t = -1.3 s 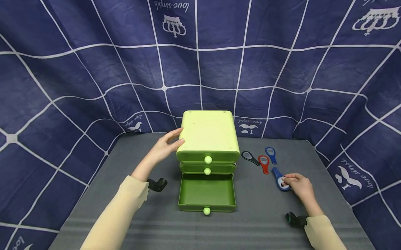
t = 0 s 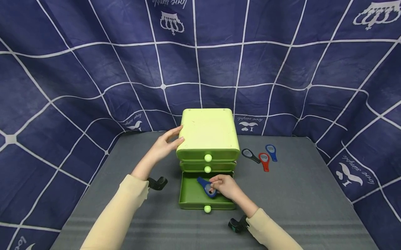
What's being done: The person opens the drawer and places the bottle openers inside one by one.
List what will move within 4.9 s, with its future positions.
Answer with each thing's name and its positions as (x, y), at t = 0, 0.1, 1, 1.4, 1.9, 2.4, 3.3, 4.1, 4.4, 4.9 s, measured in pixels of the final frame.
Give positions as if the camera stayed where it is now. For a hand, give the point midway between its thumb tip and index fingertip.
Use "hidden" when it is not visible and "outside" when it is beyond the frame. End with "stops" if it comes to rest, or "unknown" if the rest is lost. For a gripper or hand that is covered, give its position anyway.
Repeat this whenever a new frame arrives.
blue bottle opener: (207, 188) (205, 188) (198, 193) stops
red bottle opener: (264, 161) (264, 161) (264, 161) (264, 161) (264, 161) (264, 161) (264, 161) (263, 161) (262, 162) (255, 166)
right hand: (208, 186) (205, 186) (202, 187) (224, 177) (252, 168) (267, 164) (268, 167) (266, 173) (265, 172) (257, 178)

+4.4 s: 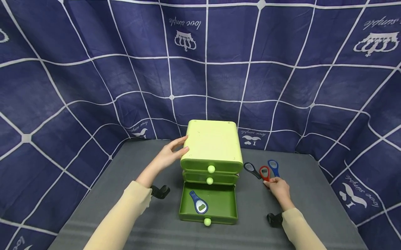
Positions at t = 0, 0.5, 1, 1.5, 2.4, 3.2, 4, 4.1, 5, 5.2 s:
red bottle opener: (265, 175) (258, 179) (248, 195) (228, 197) (211, 198) stops
right hand: (268, 186) (259, 190) (251, 206) (231, 207) (212, 207) (212, 207) (221, 198) (227, 194) (255, 181) (255, 179)

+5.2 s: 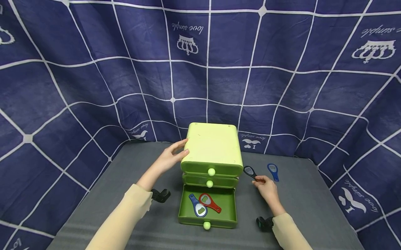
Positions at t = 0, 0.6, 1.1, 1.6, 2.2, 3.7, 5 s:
black bottle opener: (251, 173) (252, 173) (251, 172) (252, 172) (256, 175) (221, 203) (205, 193)
right hand: (255, 183) (260, 181) (257, 179) (256, 179) (258, 184) (226, 210) (209, 198)

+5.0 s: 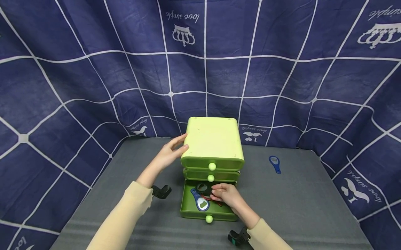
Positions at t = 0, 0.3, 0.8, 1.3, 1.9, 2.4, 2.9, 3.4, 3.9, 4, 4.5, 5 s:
blue bottle opener: (275, 163) (275, 163) (275, 163) (275, 163) (275, 163) (275, 163) (275, 163) (275, 164) (275, 163) (275, 163) (274, 164) (267, 167)
right hand: (210, 193) (214, 191) (217, 190) (227, 193) (263, 184) (274, 179) (279, 177) (279, 175) (277, 173) (277, 173) (278, 177) (272, 178)

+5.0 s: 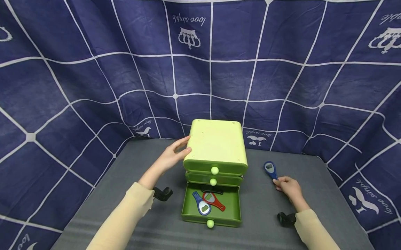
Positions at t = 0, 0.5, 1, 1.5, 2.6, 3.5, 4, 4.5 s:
blue bottle opener: (271, 172) (261, 177) (250, 195) (231, 202) (210, 212) stops
right hand: (276, 184) (266, 192) (259, 207) (241, 211) (219, 213) (206, 227) (196, 240) (201, 233)

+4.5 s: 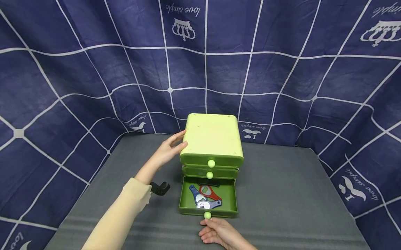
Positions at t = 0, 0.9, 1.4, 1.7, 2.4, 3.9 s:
green drawer with round knob: (208, 198) (210, 194) (209, 186) (209, 184) stops
right hand: (198, 226) (203, 212) (203, 198) (203, 194) (204, 187) (248, 165)

